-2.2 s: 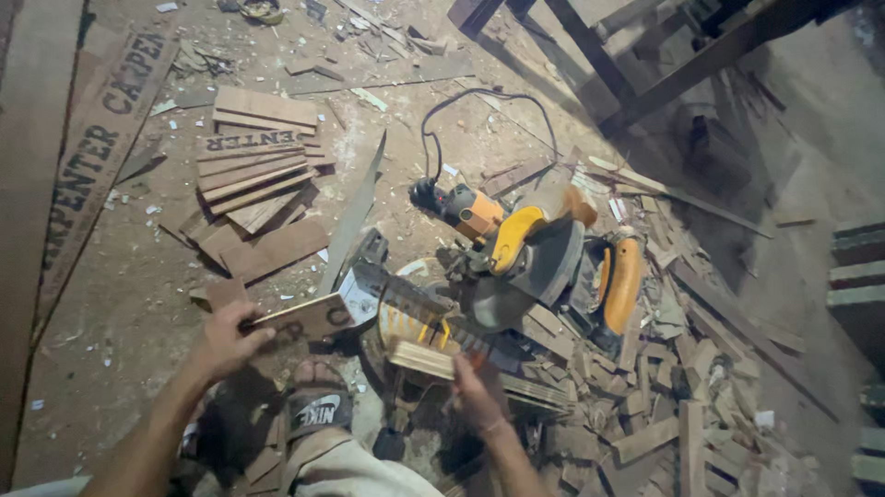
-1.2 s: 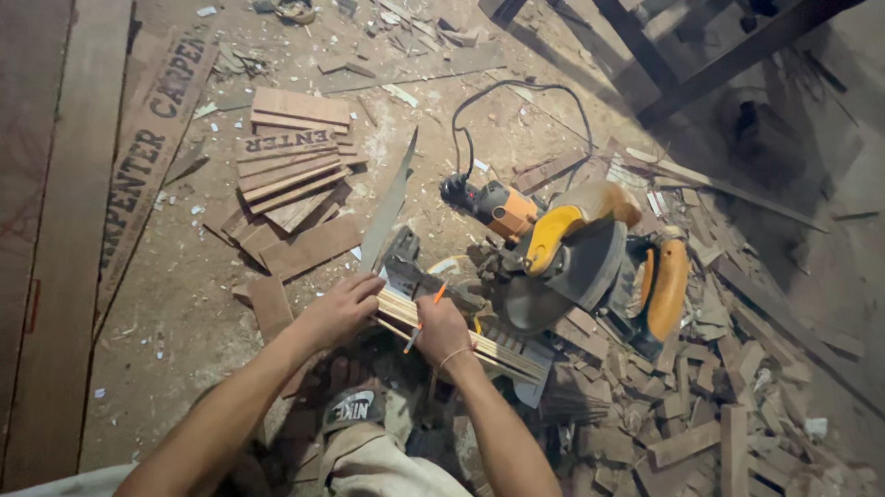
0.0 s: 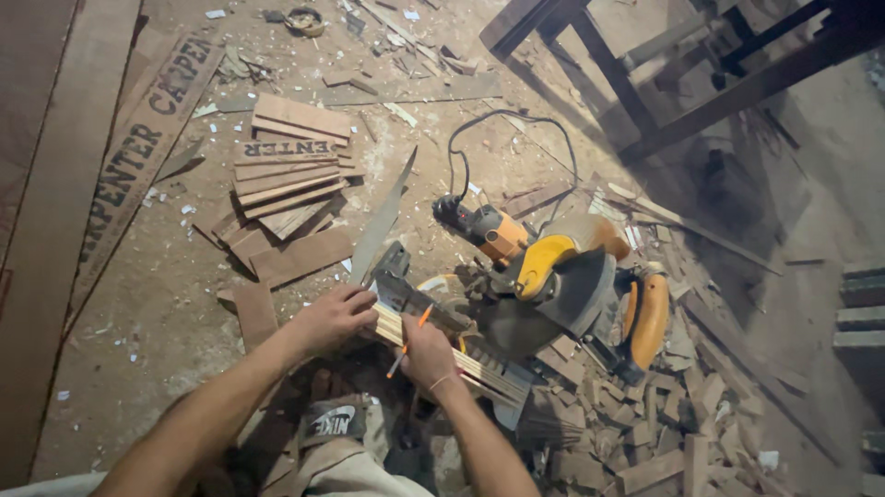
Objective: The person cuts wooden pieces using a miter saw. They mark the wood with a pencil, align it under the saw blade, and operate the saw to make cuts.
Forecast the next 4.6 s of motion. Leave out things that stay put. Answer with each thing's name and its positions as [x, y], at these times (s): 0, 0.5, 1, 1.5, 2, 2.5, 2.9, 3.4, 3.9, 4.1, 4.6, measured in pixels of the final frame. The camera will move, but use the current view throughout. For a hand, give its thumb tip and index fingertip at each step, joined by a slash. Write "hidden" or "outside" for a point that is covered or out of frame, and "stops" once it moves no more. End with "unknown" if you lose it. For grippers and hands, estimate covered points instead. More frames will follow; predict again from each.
stack of plywood strips: [449, 356] [433, 344] [435, 343] [440, 348] [437, 345] [433, 347] [437, 347] [436, 341] [432, 334] [436, 331] [447, 337]
plain brown plywood piece: [257, 320] [257, 320] [257, 320] [257, 320] [257, 320] [257, 320] [257, 320] [257, 320] [289, 295] [339, 295] [404, 281]
orange pencil: [409, 342] [409, 333] [410, 335] [425, 365] [456, 396] [486, 425] [409, 344] [412, 339] [414, 341] [416, 337] [424, 343]
left hand: [363, 328]/[372, 313] [340, 274]/[360, 273] [361, 281]/[362, 268] [375, 296]/[367, 276] [375, 292]/[368, 274] [365, 295]/[358, 279] [368, 295]/[361, 281] [371, 295]/[369, 277] [272, 352]/[245, 316] [303, 338]/[290, 303] [377, 300]/[367, 288]
right hand: [392, 355]/[401, 325] [393, 338]/[402, 310] [404, 342]/[410, 302] [394, 365]/[412, 337] [537, 394]/[536, 389] [523, 419]/[517, 395] [387, 344]/[404, 316] [399, 334]/[402, 307] [399, 339]/[402, 315] [402, 334]/[405, 309] [415, 342]/[416, 314]

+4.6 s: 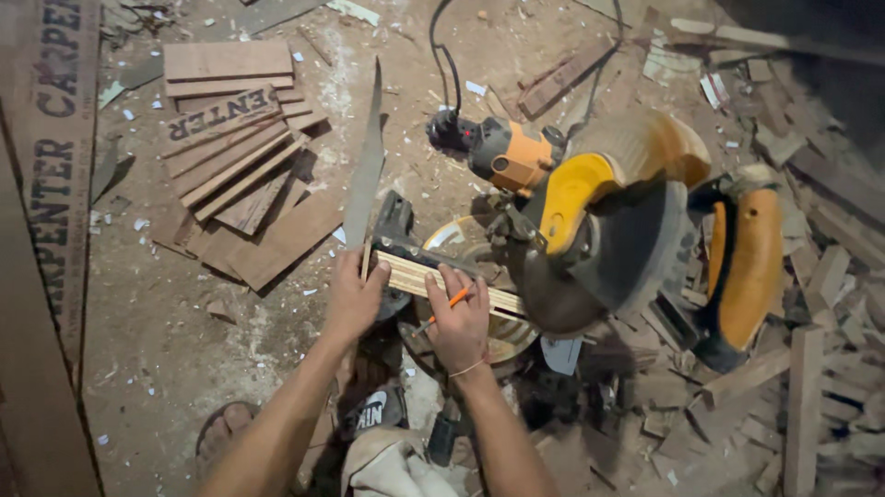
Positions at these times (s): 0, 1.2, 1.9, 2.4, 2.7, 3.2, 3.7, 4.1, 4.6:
stack of plywood strips: [473, 294] [492, 295] [490, 296] [490, 297] [493, 296] [491, 297] [492, 304] [493, 296] [491, 294]
plain brown plywood piece: [359, 311] [372, 321] [392, 331] [385, 330] [385, 331] [385, 333] [386, 341] [385, 329] [387, 326]
orange pencil: [447, 306] [475, 316] [469, 320] [465, 317] [466, 319] [468, 316] [466, 322] [466, 313] [466, 314]
left hand: [383, 265]/[372, 250] [374, 269]/[375, 276] [399, 289]/[389, 277] [400, 317]/[391, 264] [400, 318]/[393, 262] [401, 315]/[398, 265] [396, 317]/[399, 266] [393, 315]/[392, 268] [390, 314]/[387, 266]
right hand: [438, 306]/[431, 275] [463, 312]/[461, 283] stops

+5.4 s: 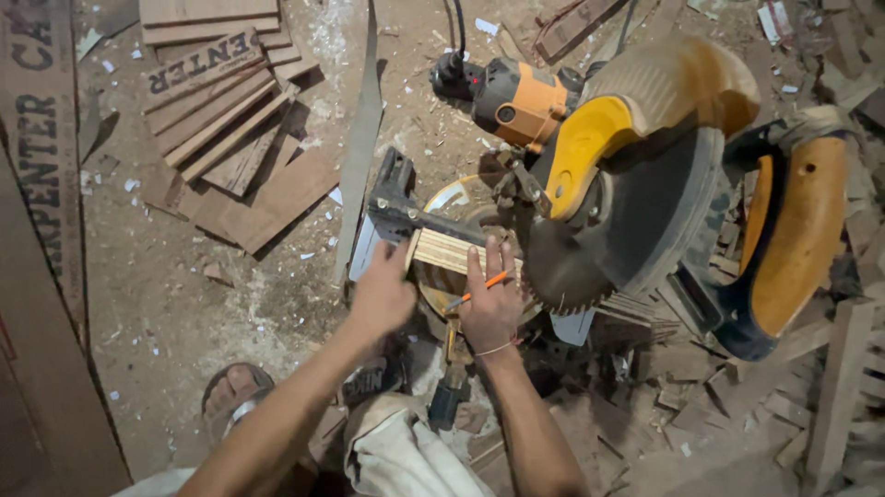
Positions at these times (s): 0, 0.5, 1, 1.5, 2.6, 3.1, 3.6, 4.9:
plain brown plywood piece: [396, 301] [392, 299] [399, 305] [399, 300] [402, 309] [408, 302] [410, 302] [417, 296]
left hand: [401, 283]/[407, 238] [402, 279]/[402, 236] [410, 284]/[412, 235] [408, 279]/[409, 237] [429, 304]/[417, 242] [418, 288]/[417, 244] [422, 288]/[421, 238] [425, 290]/[423, 250]
right hand: [475, 279]/[474, 248] [478, 281]/[475, 252] [479, 281]/[476, 251] [482, 284]/[479, 253] [484, 292]/[482, 258] [480, 294]/[482, 260] [478, 286]/[480, 256] [483, 299]/[485, 261]

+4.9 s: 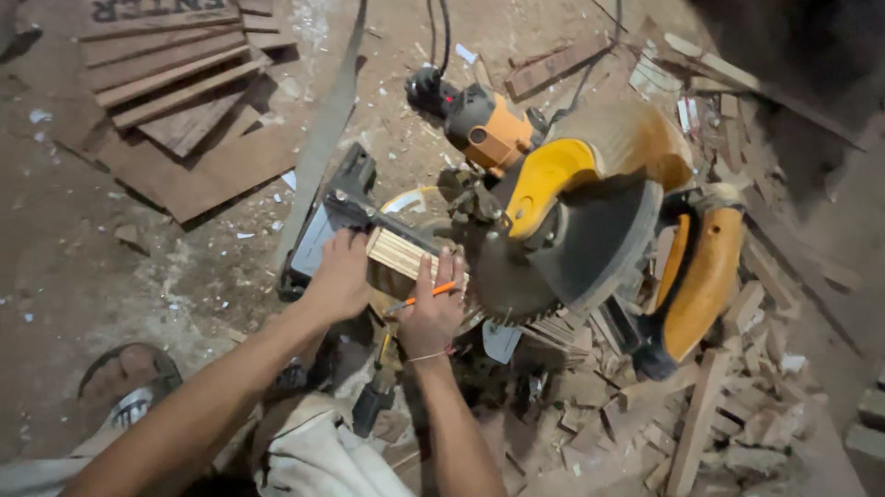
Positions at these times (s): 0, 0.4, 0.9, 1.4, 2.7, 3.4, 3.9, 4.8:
stack of plywood strips: [456, 279] [451, 279] [452, 279] [444, 274] [451, 285] [448, 276] [466, 284] [438, 272]
plain brown plywood piece: [351, 287] [350, 291] [272, 302] [162, 316] stops
orange pencil: [423, 295] [423, 297] [422, 294] [418, 290] [429, 328] [423, 332] [473, 343] [641, 378]
yellow and orange miter saw: [567, 224] [567, 224] [567, 224] [567, 224] [567, 224] [567, 224] [570, 217] [531, 278]
left hand: [362, 282]/[367, 243] [366, 284]/[368, 253] [222, 304]/[173, 256] [378, 256]/[392, 230] [367, 262]/[388, 227] [385, 271]/[405, 238] [389, 263]/[408, 234] [389, 254]/[397, 236]
right hand: [420, 296]/[428, 261] [422, 295]/[429, 263] [418, 292]/[424, 257] [415, 280]/[418, 253] [432, 302]/[436, 292] [440, 316]/[450, 303] [687, 237]/[670, 265] [607, 332]/[617, 319]

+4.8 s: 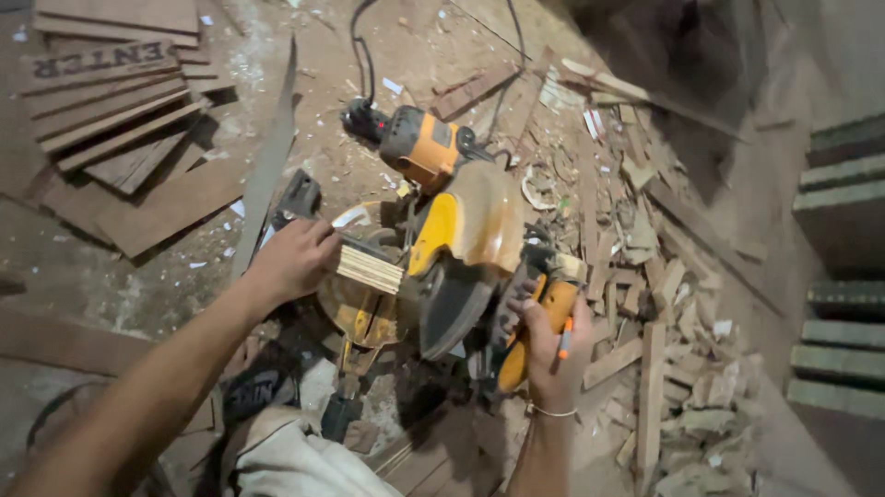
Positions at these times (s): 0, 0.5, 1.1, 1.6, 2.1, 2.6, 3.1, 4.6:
orange pencil: [566, 340] [566, 329] [572, 341] [589, 338] [599, 324] [598, 328] [598, 325] [593, 341]
yellow and orange miter saw: [460, 262] [458, 254] [464, 258] stops

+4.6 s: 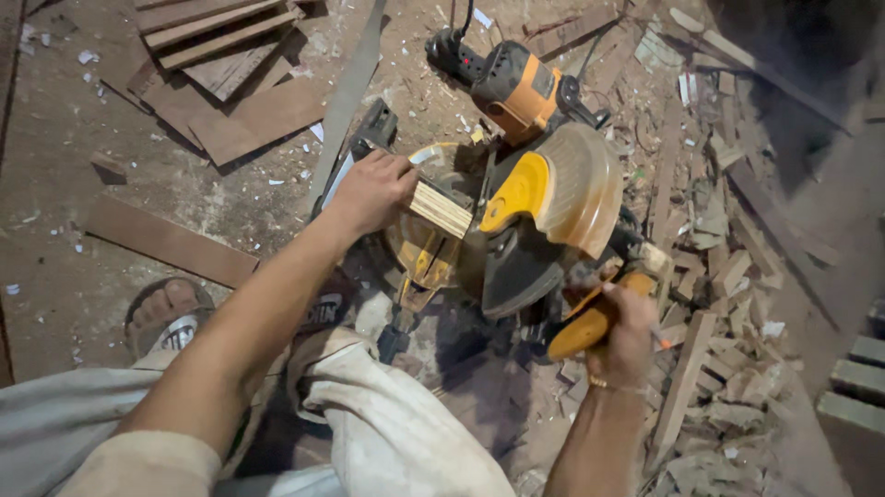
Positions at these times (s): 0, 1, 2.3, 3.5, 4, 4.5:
stack of plywood strips: [442, 211] [437, 206] [432, 201] stops
orange pencil: [658, 337] [630, 331] hidden [609, 349] [601, 356] [596, 357]
yellow and orange miter saw: [539, 224] [530, 223] [546, 227] [524, 232] stops
left hand: [399, 197]/[410, 176] [395, 196]/[411, 172] [428, 199]/[425, 173] [415, 202]/[410, 193] stops
right hand: [612, 284]/[606, 272] [598, 278]/[591, 281] [622, 294]/[609, 296] [583, 300]/[578, 296] [576, 304]/[578, 296] [571, 306]/[572, 302]

